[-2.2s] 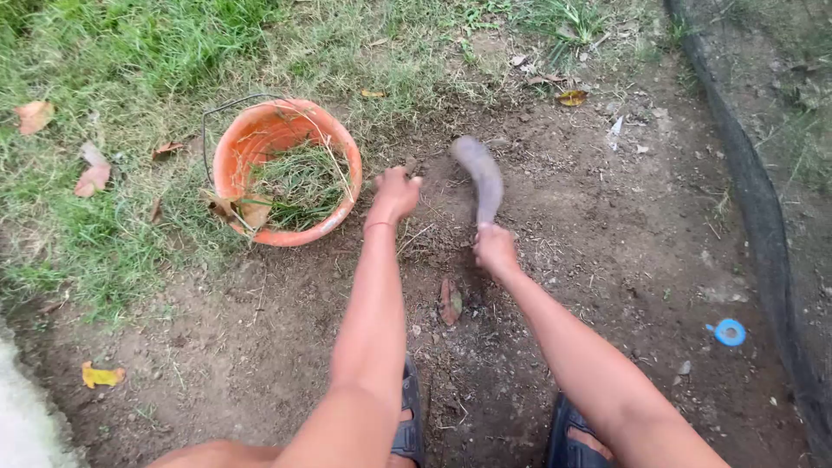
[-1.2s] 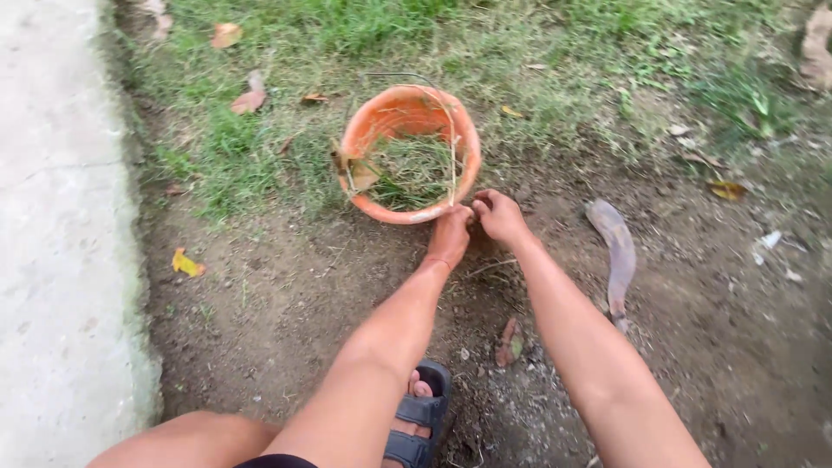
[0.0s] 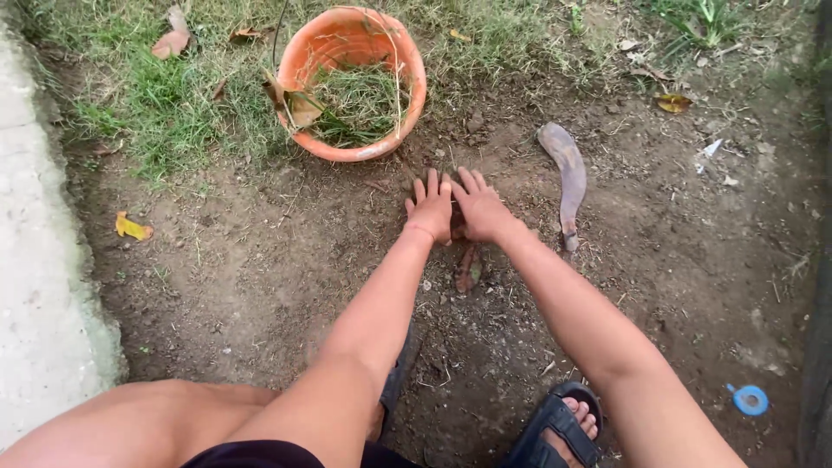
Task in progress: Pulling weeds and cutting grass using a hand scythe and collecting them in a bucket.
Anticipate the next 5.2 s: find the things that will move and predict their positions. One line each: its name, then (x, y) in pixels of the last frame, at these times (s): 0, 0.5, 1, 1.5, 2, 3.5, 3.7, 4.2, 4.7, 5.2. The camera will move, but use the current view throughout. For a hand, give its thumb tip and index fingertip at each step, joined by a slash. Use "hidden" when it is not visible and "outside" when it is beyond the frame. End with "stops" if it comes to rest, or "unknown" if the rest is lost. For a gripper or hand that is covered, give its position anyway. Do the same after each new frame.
curved hand sickle: (572, 177) (572, 177) (572, 177) (572, 177) (572, 177) (560, 165) (574, 168) (692, 200) (719, 193) (766, 157)
bunch of cut weeds and debris: (456, 221) (487, 210) (513, 137) (412, 61) (369, 97) (340, 112) (340, 112) (340, 112) hidden hidden
left hand: (448, 237)/(444, 175) (485, 225)/(485, 203) (512, 158)/(521, 141) (413, 92)/(419, 67) (345, 120)/(351, 98) (584, 191)/(577, 170) (602, 185)/(599, 170) (760, 132)/(749, 122) (726, 57)/(725, 44) (737, 37)/(753, 6)
right hand: (457, 231)/(449, 177) (498, 219)/(492, 206) (530, 154)/(525, 140) (411, 82)/(417, 76) (364, 105)/(374, 72) (571, 228)/(562, 233) (601, 212)/(596, 215) (664, 180)/(666, 177) (700, 193)/(698, 198) (700, 144)/(710, 139)

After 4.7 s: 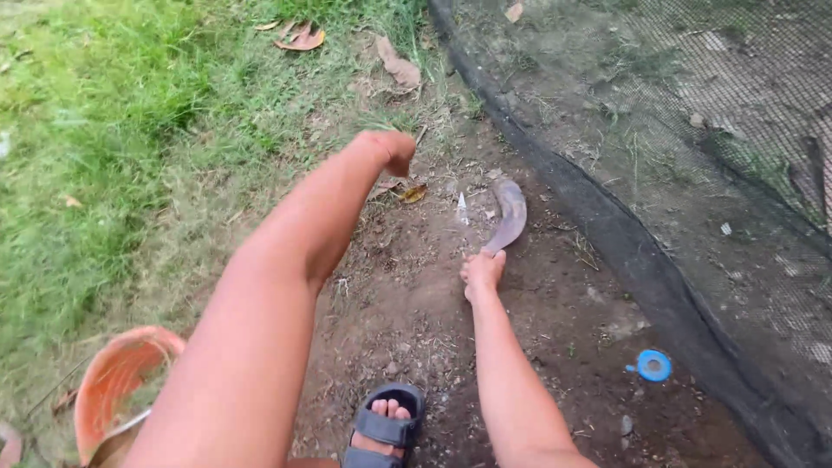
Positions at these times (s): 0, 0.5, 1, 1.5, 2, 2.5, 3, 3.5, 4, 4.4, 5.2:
curved hand sickle: (512, 221) (483, 173) (470, 172) (454, 170) (439, 174) (475, 181) (473, 170) (461, 172) (412, 172) (414, 181) (374, 220)
left hand: (400, 174)/(397, 165) (413, 147)/(405, 128) (430, 149)/(429, 131) (407, 157)/(415, 155) (412, 163)/(419, 158) (383, 179)/(382, 164) (379, 182)/(379, 167) (370, 182)/(372, 167) (379, 187)/(371, 167) (375, 187)/(371, 170) (358, 184)/(356, 173)
right hand: (482, 247)/(485, 250) (451, 218)/(454, 210) (453, 207)/(448, 206) (446, 212)/(441, 213) (442, 219)/(438, 225) (460, 231)/(462, 224) (461, 213)/(457, 213) (460, 210)/(460, 208) (433, 210)/(431, 218) (435, 225)/(434, 231) (402, 248)/(407, 261)

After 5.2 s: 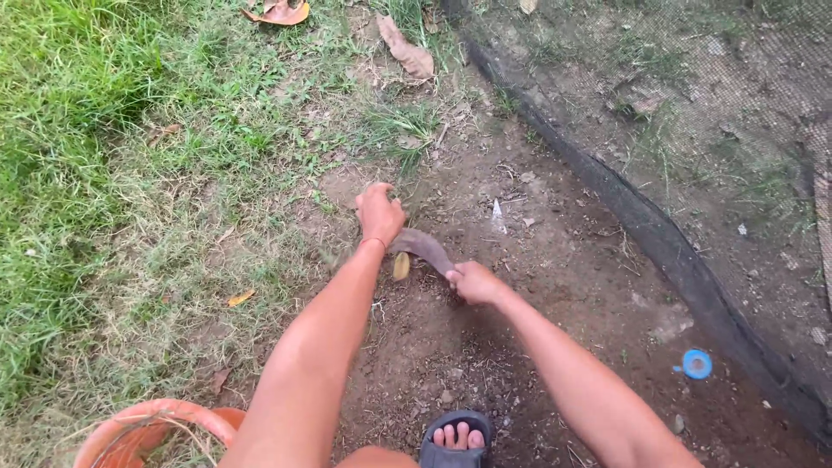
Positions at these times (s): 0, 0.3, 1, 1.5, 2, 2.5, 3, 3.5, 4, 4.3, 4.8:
curved hand sickle: (426, 247) (521, 168) (525, 181) (491, 205) (501, 215) (424, 229) (400, 250) (459, 223) (461, 216) (466, 217) (422, 246)
left hand: (396, 202)/(392, 188) (397, 202)/(392, 190) (396, 207)/(391, 191) (388, 213)/(387, 189) (381, 211)/(382, 188) (366, 199)/(361, 180) (361, 205)/(353, 180) (362, 200)/(352, 183) stops
right hand: (447, 273)/(453, 286) (516, 211)/(511, 219) (510, 215)/(503, 225) (490, 246)/(487, 256) (479, 250)/(471, 256) (447, 264)/(444, 271) (421, 272)/(425, 285) (464, 258)/(461, 273) (461, 261)/(454, 267) (467, 260)/(460, 269) (441, 284)/(442, 294)

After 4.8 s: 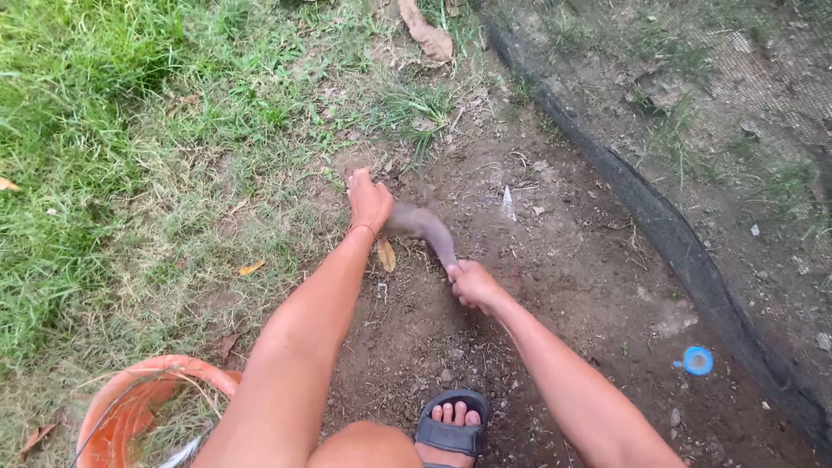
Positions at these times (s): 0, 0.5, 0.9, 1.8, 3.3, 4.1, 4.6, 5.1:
curved hand sickle: (433, 230) (463, 234) (472, 235) (556, 238) (595, 204) (578, 200) (515, 165) (512, 155)
left hand: (380, 183)/(369, 168) (383, 182)/(372, 166) (401, 182)/(393, 167) (404, 186)/(395, 166) (412, 194)/(406, 180) (416, 195)/(410, 179) (425, 183)/(406, 157) (448, 145)/(445, 115)
right hand: (450, 269)/(451, 280) (474, 278)/(468, 284) (478, 285)/(476, 291) (520, 278)/(514, 278) (554, 239)/(548, 245) (539, 230)/(537, 231) (507, 211)/(501, 214) (483, 194)/(482, 190)

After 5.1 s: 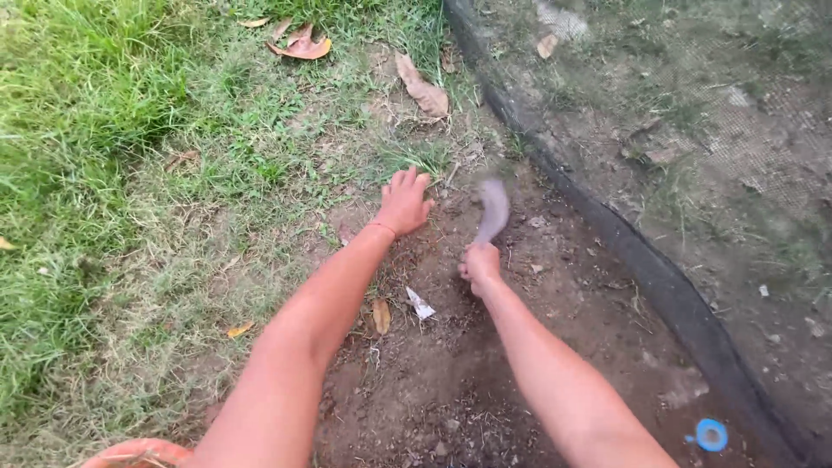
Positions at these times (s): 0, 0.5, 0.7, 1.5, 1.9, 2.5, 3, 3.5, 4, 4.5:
curved hand sickle: (495, 211) (473, 205) (521, 180) (545, 147) (504, 166) (475, 187) (470, 187) (476, 192) (519, 159) (478, 184)
left hand: (430, 205)/(427, 177) (411, 199)/(409, 199) (416, 202)/(410, 206) (424, 205)/(428, 210) (423, 204)/(424, 209) (421, 198)/(421, 199) (427, 197)/(419, 205) (424, 179)/(423, 186) (420, 188)/(419, 192) (420, 186)/(420, 191)
right hand: (469, 249)/(467, 246) (483, 243)/(485, 246) (494, 220)/(492, 219) (519, 192)/(517, 189) (496, 210)/(492, 212) (473, 223)/(469, 227) (469, 220)/(465, 222) (478, 226)/(480, 232) (491, 209)/(489, 214) (481, 219)/(480, 224)

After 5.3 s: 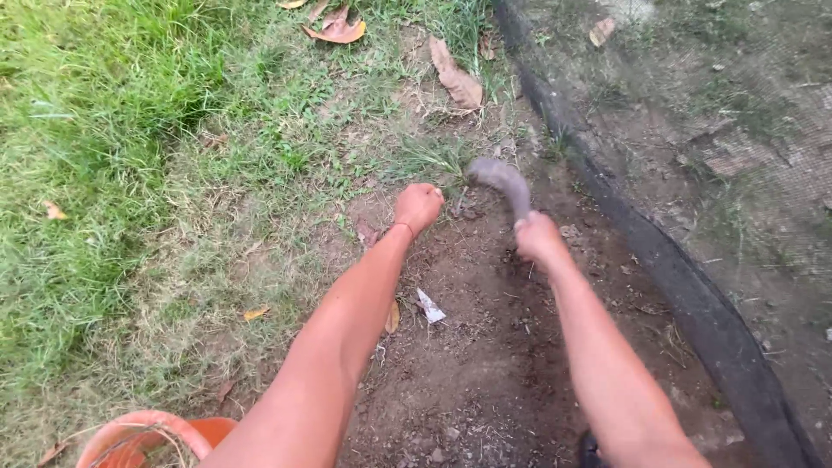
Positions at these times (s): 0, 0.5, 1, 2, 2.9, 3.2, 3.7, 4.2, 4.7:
curved hand sickle: (512, 185) (534, 165) (503, 181) (550, 154) (506, 164) (445, 222) (492, 220) (531, 211) (614, 180)
tuft of long green grass: (432, 161) (430, 163) (434, 170) (395, 203) stops
left hand: (438, 192)/(438, 198) (419, 189)/(416, 195) (422, 234)/(421, 242) (384, 244)/(349, 222) (383, 238)/(339, 212) (368, 240)/(323, 219) (382, 246)/(337, 220) (378, 248)/(335, 219) (383, 255)/(341, 225)
right hand: (519, 219)/(520, 227) (523, 211)/(520, 217) (493, 215)/(490, 222) (513, 197)/(508, 199) (506, 210)/(500, 214) (462, 251)/(465, 261) (486, 265)/(486, 272) (514, 253)/(515, 254) (593, 225)/(585, 232)

